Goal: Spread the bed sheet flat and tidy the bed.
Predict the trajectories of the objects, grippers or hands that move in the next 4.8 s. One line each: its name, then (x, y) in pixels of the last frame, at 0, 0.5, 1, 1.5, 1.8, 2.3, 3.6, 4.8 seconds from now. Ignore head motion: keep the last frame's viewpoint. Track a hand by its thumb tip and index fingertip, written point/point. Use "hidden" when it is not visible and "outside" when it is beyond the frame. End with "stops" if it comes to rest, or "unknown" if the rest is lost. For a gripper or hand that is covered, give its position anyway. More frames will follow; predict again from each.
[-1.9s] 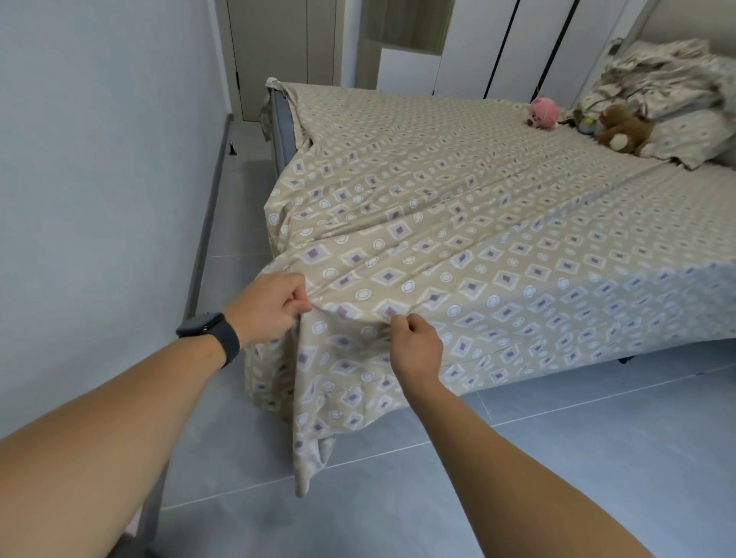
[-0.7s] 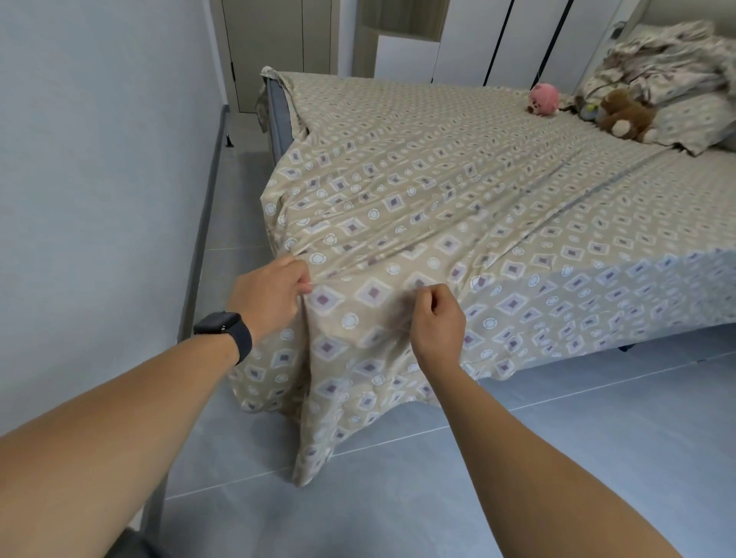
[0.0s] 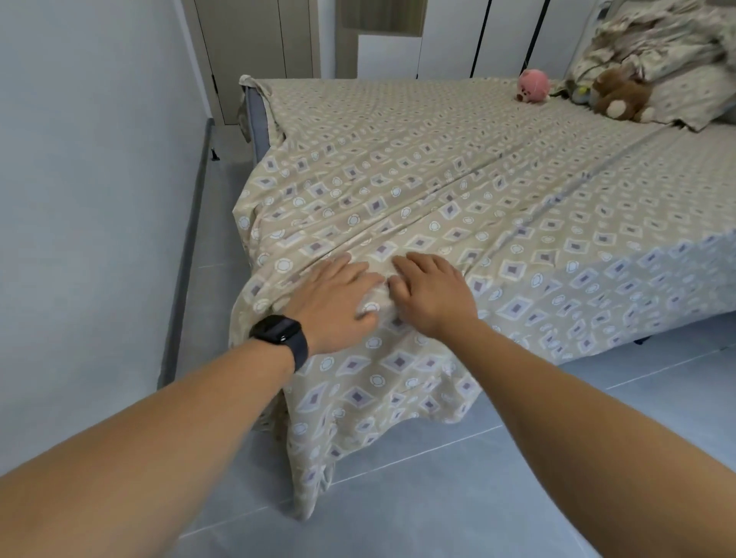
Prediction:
beige diamond-patterned bed sheet: (454, 201) (464, 184) (464, 184) (464, 184) (464, 184) (464, 184) (664, 147) outside
left hand: (376, 309)/(381, 271) (391, 330)/(394, 267) unknown
right hand: (396, 275)/(396, 256) (422, 274)/(434, 257) unknown

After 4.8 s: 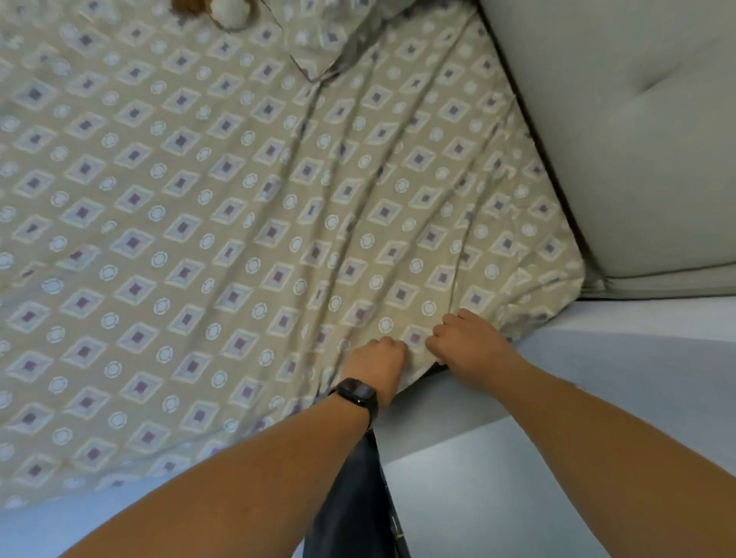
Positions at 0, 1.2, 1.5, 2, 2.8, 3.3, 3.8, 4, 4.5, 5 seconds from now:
beige diamond-patterned bed sheet: (236, 230) (334, 174) (355, 178) (347, 179) (353, 184) (348, 201) (237, 217) outside stops
left hand: (382, 367)/(394, 353) (441, 305)/(476, 253) (442, 317)/(477, 253) (437, 317)/(474, 250) (436, 317)/(474, 251) (445, 308)/(471, 252) (348, 440)/(370, 420) (220, 447)/(242, 433) unknown
right hand: (478, 372)/(461, 363) (581, 309)/(585, 309) (581, 306)/(581, 311) (515, 232)/(531, 205) (589, 288)/(602, 283) (504, 267)/(522, 233) (405, 325)/(446, 293) (329, 368)/(366, 336) unknown

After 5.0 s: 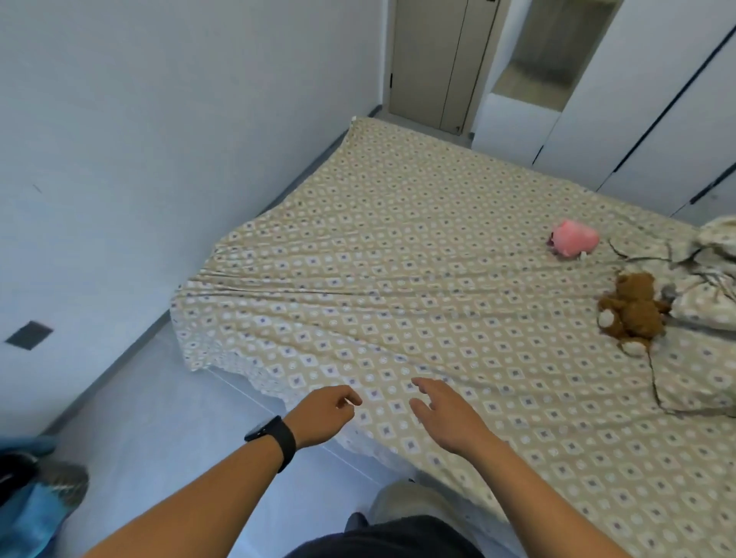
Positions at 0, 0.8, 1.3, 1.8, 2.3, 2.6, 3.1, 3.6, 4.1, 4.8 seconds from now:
beige diamond-patterned bed sheet: (443, 282) (443, 282) (443, 282) (438, 357) (438, 351) (414, 335) (377, 320) (384, 311) (363, 304) (357, 296)
left hand: (350, 407)/(360, 406) (329, 342)/(338, 348) (422, 427)/(428, 424) (406, 452)/(410, 449) (406, 467)/(409, 462) (351, 411)/(359, 406) (277, 372)/(293, 371) (265, 388)/(276, 388) (217, 335)/(227, 334) (190, 337)/(200, 336)
right hand: (411, 399)/(412, 377) (382, 385)/(396, 380) (490, 477)/(483, 477) (460, 483)/(458, 477) (444, 470)/(448, 483) (405, 442)/(406, 445) (333, 407)/(331, 399) (308, 399)/(310, 403) (260, 361)/(262, 354) (237, 352)/(242, 353)

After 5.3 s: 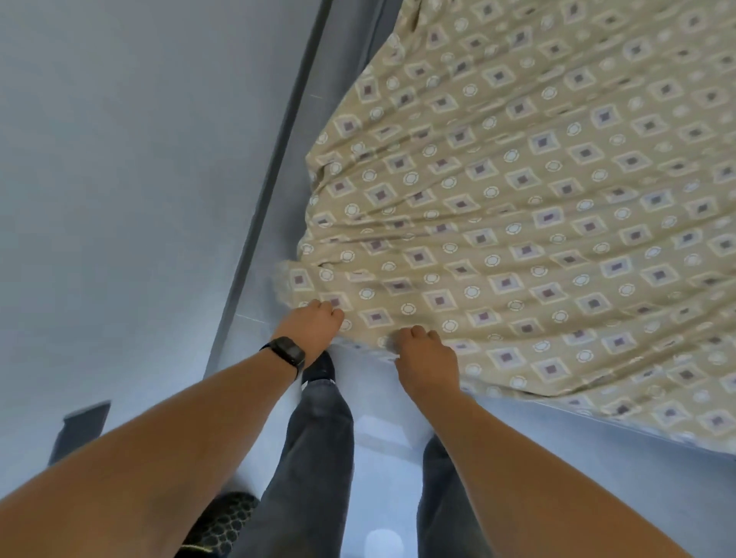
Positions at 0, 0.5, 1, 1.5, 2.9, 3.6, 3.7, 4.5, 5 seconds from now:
beige diamond-patterned bed sheet: (541, 201) (539, 177) (730, 145) stops
left hand: (314, 324)/(332, 310) (314, 357)/(332, 347) (295, 330)/(316, 344) unknown
right hand: (408, 356)/(403, 335) (382, 371)/(383, 357) (376, 385)/(386, 356) unknown

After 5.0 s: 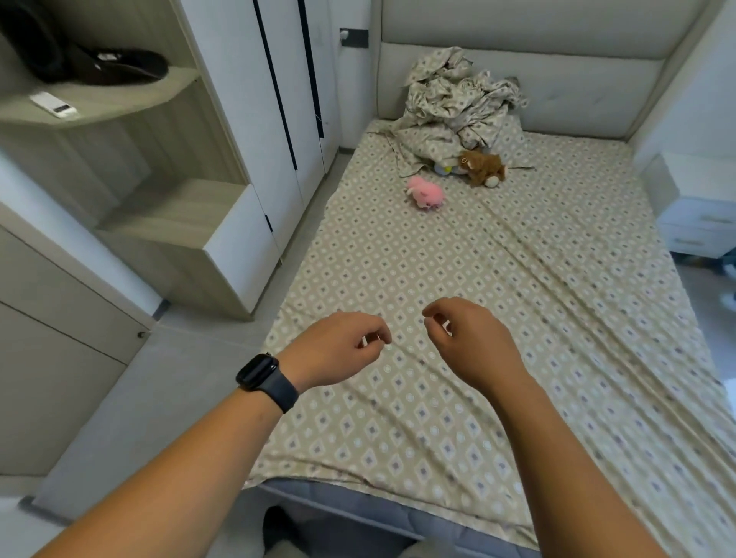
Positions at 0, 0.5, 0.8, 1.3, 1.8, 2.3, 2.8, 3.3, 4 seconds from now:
beige diamond-patterned bed sheet: (483, 282) (483, 282) (483, 282) (483, 282) (483, 282) (483, 282) (483, 282) (300, 357) (268, 310)
left hand: (381, 340)/(391, 342) (283, 315)/(289, 322) (230, 283)/(241, 287) (169, 312)/(176, 320) (131, 330)/(140, 339) (107, 309)/(113, 319) (205, 385)/(223, 393) (228, 423)/(263, 430) (224, 410)/(236, 418)
right hand: (428, 314)/(422, 309) (292, 298)/(293, 295) (281, 260)/(284, 259) (201, 306)/(206, 313) (132, 349)/(157, 343) (55, 353)/(65, 354) (200, 424)/(208, 423) (243, 441)/(262, 442) (214, 436)/(226, 439)

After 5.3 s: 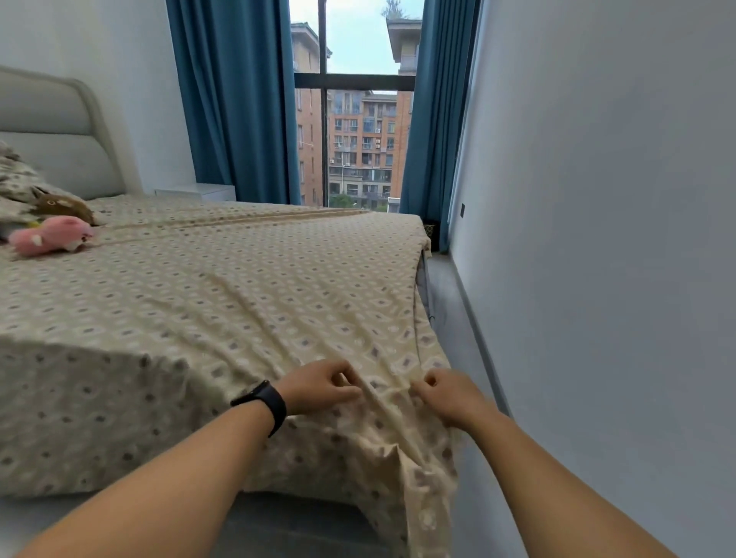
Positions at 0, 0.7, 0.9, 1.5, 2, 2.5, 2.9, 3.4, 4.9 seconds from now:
beige diamond-patterned bed sheet: (230, 293) (262, 293) (262, 285) (262, 301) (260, 292) (259, 292) (252, 296) (246, 297) (253, 300)
left hand: (361, 391)/(358, 387) (364, 357)/(361, 358) (351, 371)/(356, 374) (413, 420)/(404, 417) (273, 373)/(279, 369) (303, 352)/(306, 355) (302, 374)/(308, 376) (322, 383)/(315, 384) (372, 409)/(370, 415)
right hand: (411, 378)/(429, 398) (524, 371)/(507, 376) (485, 402)/(482, 408) (472, 397)/(484, 390) (422, 389)/(414, 392) (477, 369)/(468, 367) (476, 386)/(463, 381) (460, 409)/(441, 404) (416, 465)/(429, 463)

